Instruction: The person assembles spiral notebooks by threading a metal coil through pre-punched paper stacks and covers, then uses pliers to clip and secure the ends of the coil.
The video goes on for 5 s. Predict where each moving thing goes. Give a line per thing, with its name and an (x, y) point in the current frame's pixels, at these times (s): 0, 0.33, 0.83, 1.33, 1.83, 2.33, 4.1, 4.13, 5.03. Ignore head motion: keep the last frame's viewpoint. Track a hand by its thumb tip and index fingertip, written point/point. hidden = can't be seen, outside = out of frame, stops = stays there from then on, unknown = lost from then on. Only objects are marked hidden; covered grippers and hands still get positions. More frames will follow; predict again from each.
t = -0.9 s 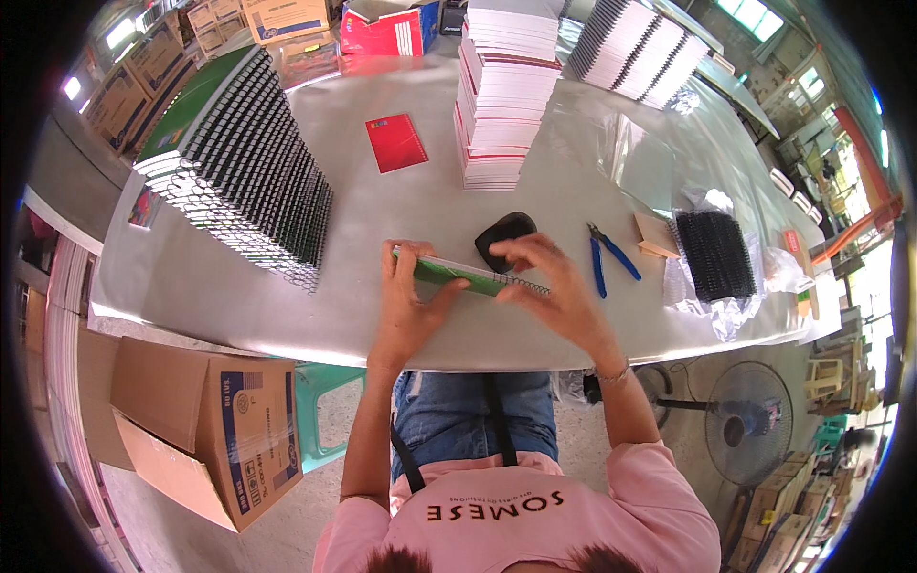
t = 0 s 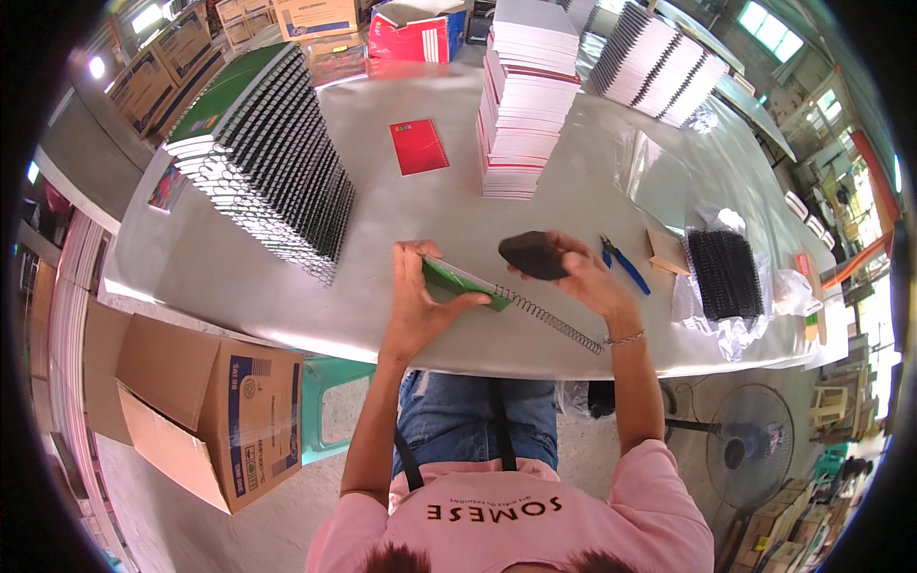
green notebook: (464, 285) (462, 285) (464, 283) (451, 277) (448, 278) (465, 286) (476, 288) (478, 291) (490, 285)
black spiral coil: (547, 317) (553, 317) (536, 327) (551, 349) (562, 342) (519, 313) (495, 288) (497, 288) (500, 264)
black rubber pad: (534, 255) (532, 284) (521, 274) (522, 304) (506, 298) (499, 267) (495, 259) (495, 259) (533, 241)
left hand: (484, 300)/(437, 254) (482, 302)/(438, 252) (483, 300)/(436, 242) (488, 305)/(432, 231) (486, 313)/(434, 234) (485, 309)/(435, 230) (459, 285)/(449, 238) (458, 284)/(449, 237) (455, 277)/(448, 267)
right hand: (552, 269)/(524, 244) (537, 297)/(519, 278) (519, 293)/(520, 280) (538, 334)/(514, 309) (524, 338)/(500, 301) (500, 290)/(497, 275) (496, 271)/(493, 257) (494, 273)/(494, 258) (595, 283)/(623, 249)

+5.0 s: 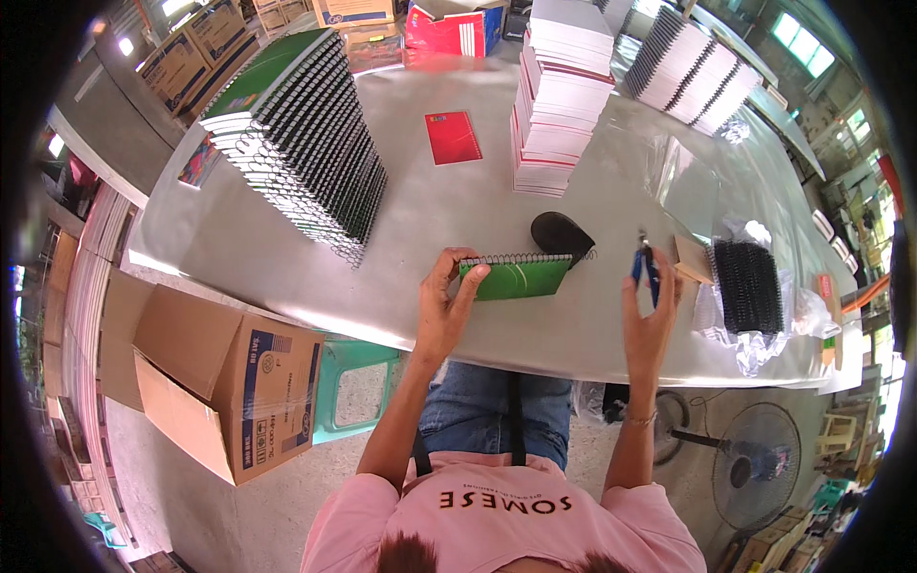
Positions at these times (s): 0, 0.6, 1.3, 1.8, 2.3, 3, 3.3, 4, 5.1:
green notebook: (516, 278) (519, 278) (520, 274) (341, 101) (201, 53) (275, 84) (280, 83) (265, 69) (265, 69)
black spiral coil: (527, 258) (528, 264) (513, 260) (304, 45) (229, 22) hidden hidden hidden hidden
blue-handled pliers: (646, 266) (502, 320) (500, 342) (637, 265) (632, 266) (631, 264) (636, 265) (642, 275) (642, 275)
stack of green spiral notebooks: (301, 148) (301, 148) (301, 148) (301, 148) (301, 148) (301, 148) (301, 148) (301, 148) (318, 166)
left hand: (482, 267)/(476, 257) (474, 285)/(481, 266) (465, 294)/(479, 268) (236, 122)/(199, 93) outside (325, 30)/(353, 41) (334, 20)/(363, 44) outside (337, 255)/(318, 240)
right hand: (620, 284)/(650, 252) (489, 350)/(505, 295) (510, 333)/(479, 321) (630, 280)/(646, 255) (625, 278)/(641, 255) (623, 275)/(639, 253) (633, 264)/(653, 244) unknown

